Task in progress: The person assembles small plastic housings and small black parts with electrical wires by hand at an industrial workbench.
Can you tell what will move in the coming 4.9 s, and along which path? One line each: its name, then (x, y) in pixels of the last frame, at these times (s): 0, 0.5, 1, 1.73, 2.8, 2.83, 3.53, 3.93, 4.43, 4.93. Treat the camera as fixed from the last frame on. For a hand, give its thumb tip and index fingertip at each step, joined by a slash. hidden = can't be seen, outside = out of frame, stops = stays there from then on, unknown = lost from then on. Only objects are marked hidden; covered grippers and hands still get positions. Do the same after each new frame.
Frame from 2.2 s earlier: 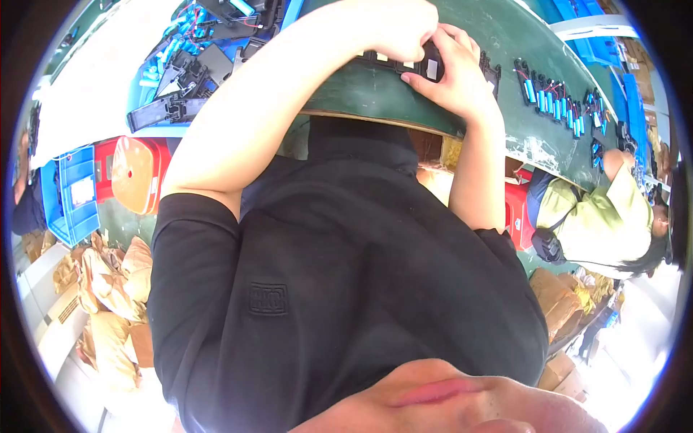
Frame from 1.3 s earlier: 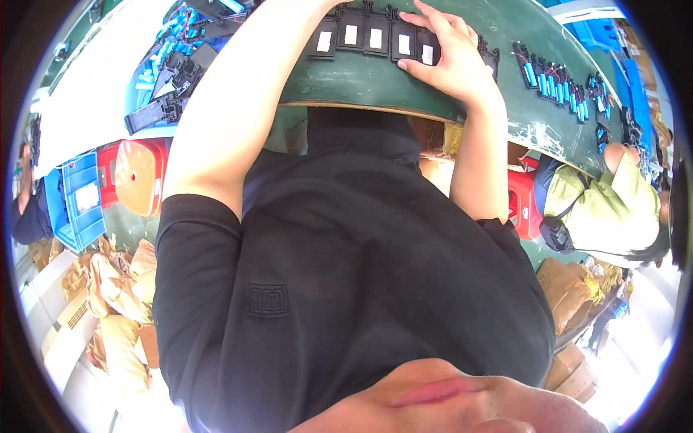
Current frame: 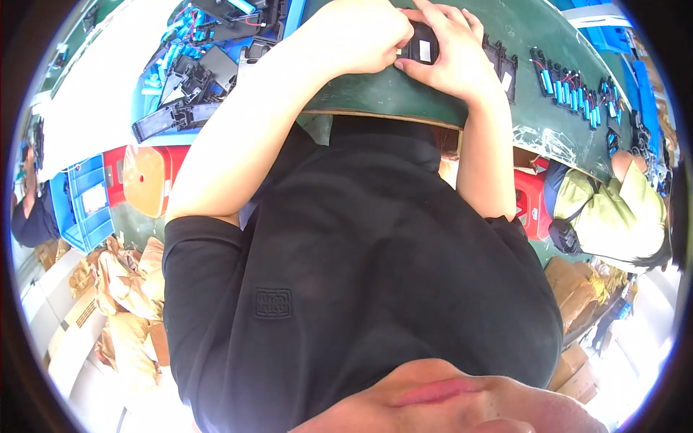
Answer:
left hand: (387, 50)/(384, 48) (393, 44)/(388, 41) outside outside/(393, 2) (364, 42)/(362, 42) (361, 42)/(358, 42) (365, 49)/(362, 43) (363, 45)/(366, 44) outside outside
right hand: (406, 64)/outside (406, 65)/outside (405, 63)/outside (376, 57)/(369, 4) (382, 59)/outside (382, 59)/outside (382, 61)/outside (381, 61)/outside (382, 66)/outside (351, 65)/(349, 7)

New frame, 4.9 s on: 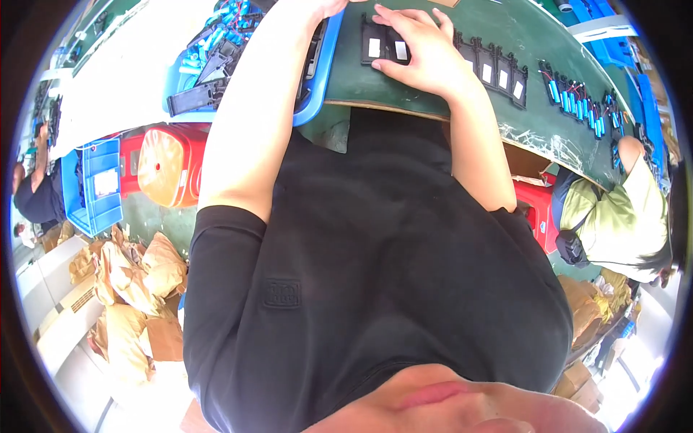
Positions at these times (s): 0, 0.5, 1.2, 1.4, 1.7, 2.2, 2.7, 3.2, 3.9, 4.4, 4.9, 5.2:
blue battery with wire lead: hidden hidden hidden hidden hidden hidden hidden hidden outside (393, 53) (467, 66) (481, 72)
yellow sticker backing strip: hidden hidden hidden (403, 64) (445, 148) hidden hidden hidden hidden hidden hidden hidden
left hand: outside (370, 46)/(363, 50) (394, 31)/(385, 17) (384, 53)/(405, 48) (451, 144)/(448, 146) (480, 150)/(481, 147) (470, 173)/(471, 181) (244, 109)/(253, 102) (281, 100)/(282, 92) (384, 71)/(396, 45) (439, 79)/(448, 55) (446, 97)/(464, 70)
right hand: (383, 65)/(384, 14) (390, 69)/(398, 1) (388, 67)/(400, 5) (399, 65)/(407, 11) (533, 71)/(544, 52) (548, 111)/(546, 106) (540, 106)/(542, 103) (480, 56)/(476, 42) (296, 3)/outside (395, 69)/(408, 54) (454, 83)/(466, 76) (464, 79)/(478, 70)

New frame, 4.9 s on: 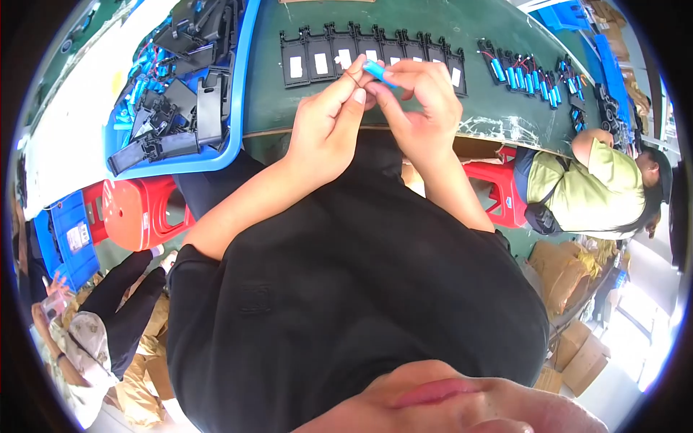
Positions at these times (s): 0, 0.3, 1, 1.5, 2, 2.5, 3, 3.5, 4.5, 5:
blue battery with wire lead: (378, 73) (396, 75) (459, 81) stops
blue battery with wire lead: hidden hidden hidden hidden hidden hidden (166, 52) (330, 89) (445, 71) (443, 74)
left hand: (357, 89)/(366, 59) (367, 107)/(384, 73) (338, 125)/(343, 121) (309, 142)/(318, 135) (142, 84)/(139, 73) (134, 89)/(136, 81) (160, 71)/(154, 54) (329, 110)/(327, 104) (326, 131)/(335, 127) (343, 145)/(343, 138)
right hand: (377, 87)/(387, 79) (389, 80)/(402, 68) (462, 67)/(468, 67) (463, 70)/(468, 69) (489, 69)/(487, 63) (486, 67)/(484, 62) (463, 85)/(461, 76) (343, 79)/(338, 62) (449, 57)/(451, 52) (448, 60)/(450, 54)

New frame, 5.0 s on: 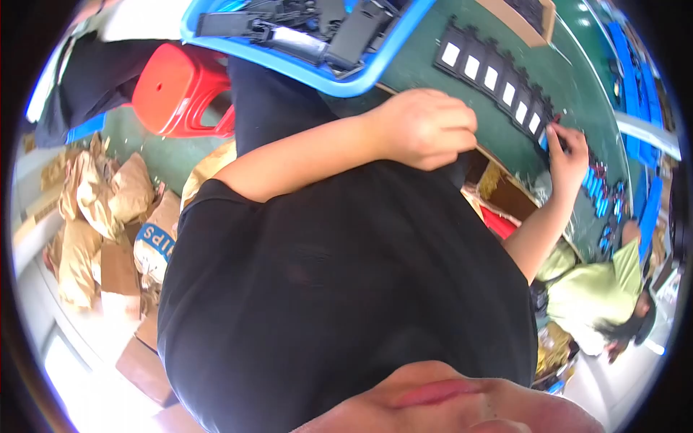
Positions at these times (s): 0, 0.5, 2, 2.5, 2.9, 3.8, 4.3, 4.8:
blue battery with wire lead: hidden hidden (477, 150) (562, 132) (541, 127) (544, 131) (551, 133) (551, 133)
blue battery with wire lead: hidden hidden hidden hidden hidden hidden outside (451, 57)
left hand: (452, 147)/(460, 143) outside (461, 128)/(489, 123) (448, 85)/(473, 67) (443, 74)/(466, 64) outside outside outside
right hand: (551, 130)/(555, 126) (564, 138)/(567, 128) (458, 128)/(453, 125) (552, 121)/(559, 113) (537, 118)/(544, 112) (544, 121)/(548, 116) (556, 132)/(559, 127) (433, 86)/(448, 60)

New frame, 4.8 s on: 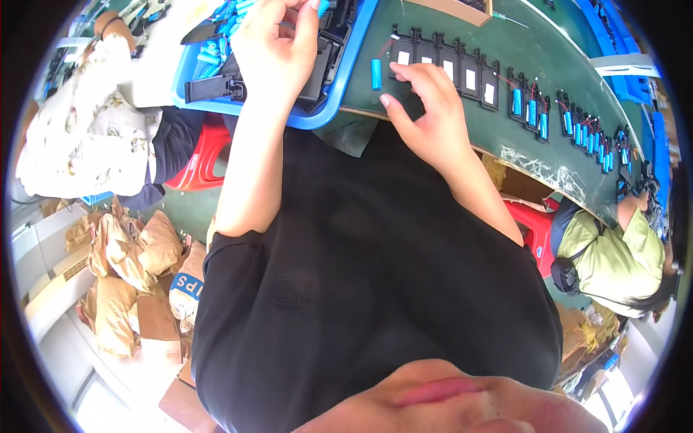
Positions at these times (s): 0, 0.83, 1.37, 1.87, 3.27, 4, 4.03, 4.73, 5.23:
blue battery with wire lead: (376, 74) (376, 74) (376, 74) (376, 74) hidden (396, 86) (396, 86) (474, 78) (467, 80)
blue battery with wire lead: (322, 8) (438, 108) (443, 87) (501, 88) (488, 90) stops
left hand: (310, 5)/(306, 3) (419, 98)/(425, 91) (430, 105)/(433, 95) (384, 87)/(384, 54) (367, 96)/(362, 67) (398, 86)/(388, 51) (404, 83)/(370, 53) (397, 88)/(374, 41) (384, 84)/(367, 39)
right hand: (391, 96)/(394, 68) (427, 97)/(422, 80) (438, 93)/(433, 74) (507, 82)/(512, 73) (501, 83)/(504, 72) (407, 91)/(413, 61) (411, 90)/(415, 60) (480, 69)/(487, 57) (469, 73)/(478, 64)

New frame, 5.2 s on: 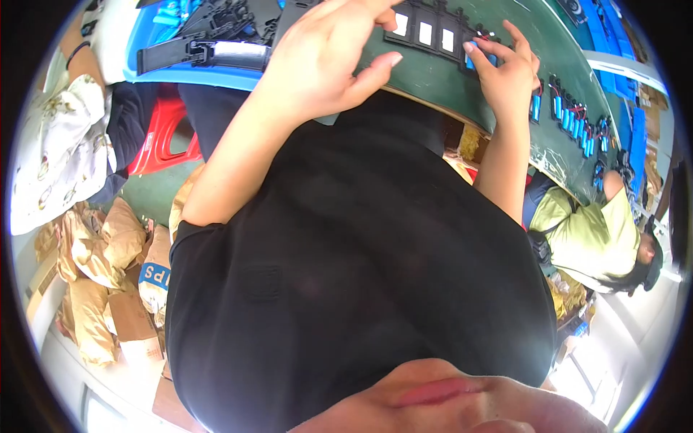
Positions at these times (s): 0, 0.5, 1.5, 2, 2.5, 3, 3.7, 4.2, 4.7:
left hand: (397, 50)/outside outside outside outside unknown
right hand: (469, 48)/(479, 41) (495, 60)/(496, 47) (489, 72)/(491, 60) (446, 72)/(446, 60) (431, 73)/(432, 62) outside outside outside outside

